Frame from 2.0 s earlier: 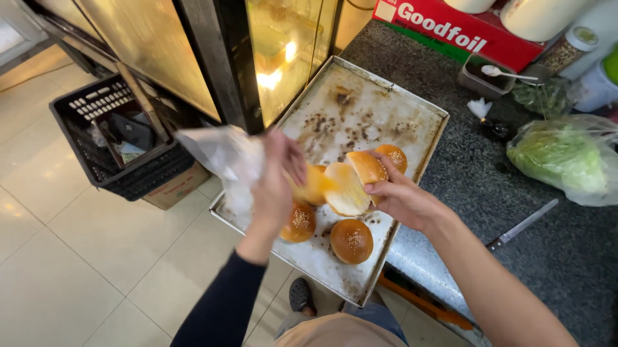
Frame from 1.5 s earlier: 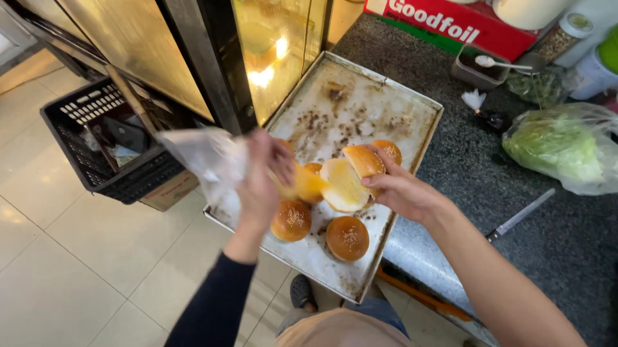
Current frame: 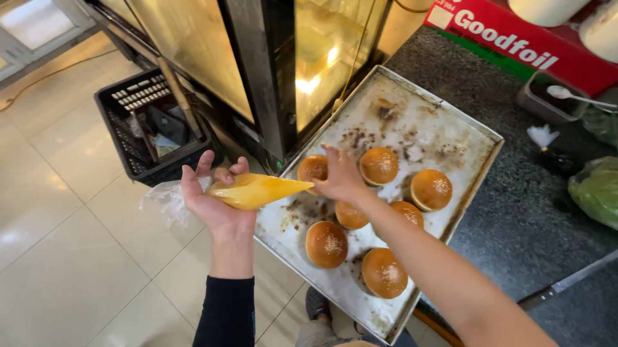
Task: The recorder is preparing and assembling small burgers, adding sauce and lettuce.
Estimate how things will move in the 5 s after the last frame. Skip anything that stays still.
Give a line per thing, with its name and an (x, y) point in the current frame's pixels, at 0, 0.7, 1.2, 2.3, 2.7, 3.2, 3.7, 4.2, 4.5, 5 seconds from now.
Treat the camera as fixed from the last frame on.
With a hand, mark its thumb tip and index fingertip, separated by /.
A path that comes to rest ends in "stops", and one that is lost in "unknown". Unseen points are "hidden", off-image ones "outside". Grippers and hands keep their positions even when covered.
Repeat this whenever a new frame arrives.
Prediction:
piping bag of yellow sauce: (237, 192) (239, 186) (272, 182) (280, 187) (267, 186) (278, 201) (249, 183) (240, 182) (259, 174) (301, 181)
sesame burger bun: (313, 173) (347, 188) (383, 205) (398, 213) (400, 210) (395, 205) (367, 154) (329, 164) stops
left hand: (182, 170)/(208, 159) (179, 154)/(218, 138) (279, 147)/(319, 142) (301, 152)/(337, 163) (286, 154)/(323, 162) (290, 166)/(324, 171) (192, 158)/(218, 132) (181, 167)/(203, 142) (207, 154)/(227, 131) (250, 151)/(276, 129)
right hand: (308, 184)/(325, 143) (347, 196)/(349, 163) (396, 216)/(388, 168) (418, 236)/(409, 174) (418, 232)/(411, 173) (414, 226)/(408, 171) (362, 162)/(387, 132) (321, 161)/(335, 128) (341, 173)/(336, 163) (382, 205)/(381, 186)

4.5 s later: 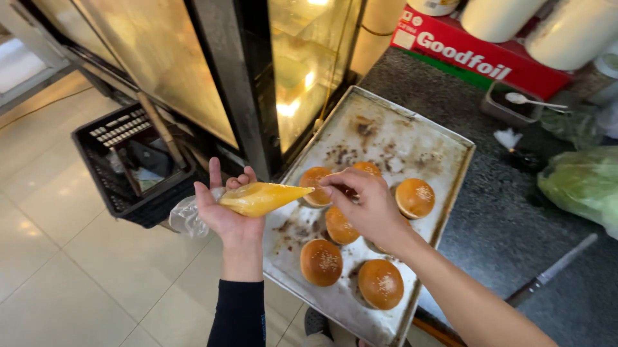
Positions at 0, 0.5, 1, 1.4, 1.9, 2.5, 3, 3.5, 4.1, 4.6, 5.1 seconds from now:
piping bag of yellow sauce: (249, 200) (287, 200) (348, 206) (402, 215) (441, 210) (507, 205) outside outside outside outside outside
lettuce head in clear plastic bag: (582, 185) (582, 185) (582, 185) (582, 185) (582, 185) (582, 185) (582, 185) (582, 185) (582, 185) (596, 197) (567, 198)
left hand: (196, 185)/(215, 161) (240, 179)/(263, 155) (317, 193)/(335, 164) (384, 208)/(402, 179) (407, 199)/(421, 160) outside/(613, 150) outside outside outside (614, 214)/(600, 206) (614, 235)/(589, 234)
right hand: (330, 192)/(324, 183) (371, 219)/(369, 201) (494, 245)/(497, 223) (535, 222)/(556, 221) (610, 235)/(589, 218) (586, 223)/(575, 227) outside outside outside outside outside

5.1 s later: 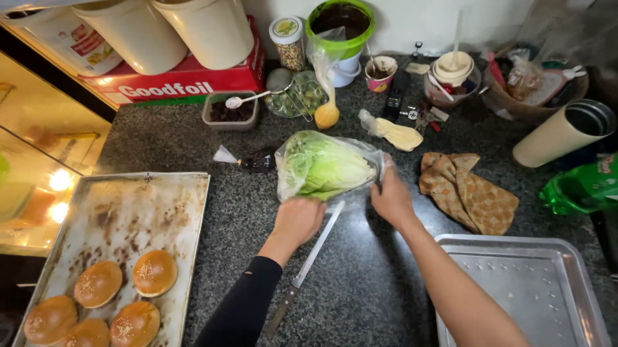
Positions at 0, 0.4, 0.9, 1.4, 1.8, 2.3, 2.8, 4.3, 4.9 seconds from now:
long serrated knife: (305, 269) (305, 269) (305, 269) (305, 269) (305, 269) (305, 269) (305, 269) (300, 277) (218, 299)
green lettuce leaf: hidden hidden hidden hidden (317, 184) (367, 192) (333, 199) (345, 289) (285, 317)
left hand: (326, 206)/(315, 214) (306, 206)/(300, 208) (301, 175)/(298, 155) (315, 189)/(309, 173) (323, 196)/(315, 184) (367, 213)/(365, 208) (344, 204)/(334, 199) (289, 317)/(283, 292) outside
right hand: (374, 185)/(390, 154) (357, 188)/(363, 167) (362, 182)/(378, 173) (367, 193)/(371, 178) (367, 187)/(368, 174) (365, 197)/(368, 183) (379, 199)/(402, 182) (345, 277)/(340, 263) (287, 290)/(281, 274)

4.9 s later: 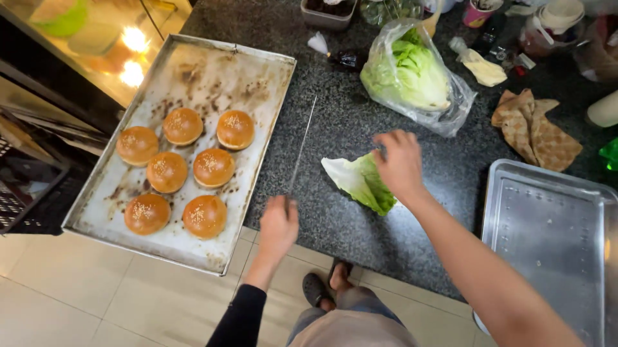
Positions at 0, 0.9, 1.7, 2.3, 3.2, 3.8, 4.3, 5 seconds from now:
long serrated knife: (299, 159) (340, 205) (336, 220) (322, 206) (354, 216) (357, 213) (357, 212) (354, 221)
green lettuce leaf: (363, 181) (359, 178) (357, 177) (369, 192) (365, 187) (360, 185) stops
left hand: (291, 203)/(288, 204) (329, 242)/(320, 245) (320, 273)/(312, 274) (315, 251)/(306, 257) (350, 246)/(341, 251) (348, 250)/(336, 255) (349, 254)/(337, 258) (341, 269)/(332, 266)
right hand: (371, 159)/(370, 143) (350, 194)/(356, 173) (348, 192)/(356, 173) (375, 177)/(398, 156) (387, 191)/(398, 188) (373, 199)/(374, 184) (370, 203)/(372, 184) (368, 202)/(371, 184)

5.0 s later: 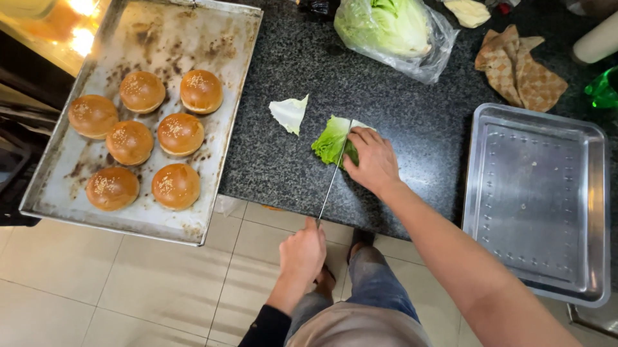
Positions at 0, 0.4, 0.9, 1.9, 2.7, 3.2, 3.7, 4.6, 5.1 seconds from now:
sesame burger bun: (176, 186) (176, 186) (176, 186) (176, 186) (176, 186) (176, 186) (176, 186) (156, 169) (155, 114)
long serrated knife: (333, 178) (326, 193) (310, 173) (278, 137) stops
green lettuce leaf: (333, 141) (332, 141) (327, 143) (309, 114) (242, 107) (186, 113) (159, 147) (115, 202) (102, 145)
cut green lettuce piece: hidden hidden (355, 153) (353, 132) stops
left hand: (321, 227)/(312, 225) (308, 255)/(298, 257) (285, 230)/(277, 227) (309, 121)/(294, 99) (259, 109)/(248, 87) (187, 112)/(184, 107) (139, 131)/(141, 129) (93, 195)/(92, 192) (67, 134)/(69, 127)
right hand: (346, 157)/(349, 137) (345, 158)/(348, 138) (353, 161)/(355, 140) (313, 116)/(301, 94) (255, 94)/(249, 93) (195, 108)/(194, 106) (168, 140)/(171, 134) (156, 191)/(155, 133) (166, 141)/(142, 88)

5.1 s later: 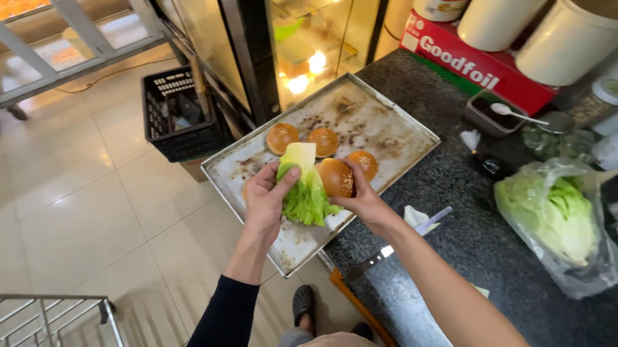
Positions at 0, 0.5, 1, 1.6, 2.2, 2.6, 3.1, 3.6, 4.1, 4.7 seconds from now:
sesame burger bun: (335, 179) (359, 182) (365, 187) (355, 187) (297, 214) (296, 224) stops
green lettuce leaf: (303, 186) (323, 191) (341, 191) (333, 190) (283, 206) (283, 215) (275, 224) stops
cut green lettuce piece: (482, 292) (482, 292) (482, 292) (482, 292) (482, 292) (482, 292) (482, 292) (474, 302) (435, 209) (302, 164)
left hand: (296, 171)/(296, 165) (318, 176)/(318, 171) (338, 180)/(327, 161) (327, 210)/(327, 175) (293, 206)/(276, 189) (297, 217)/(281, 204) (435, 243)/(433, 229) (457, 291)/(462, 279) (433, 215)/(410, 190) (298, 164)/(290, 159)
right hand: (330, 202)/(339, 159) (363, 204)/(367, 160) (367, 210)/(367, 162) (368, 189)/(359, 164) (309, 206)/(333, 176) (361, 194)/(372, 178) (497, 236)/(490, 229) (496, 284)/(497, 266) (435, 217)/(433, 211) (335, 183)/(347, 178)

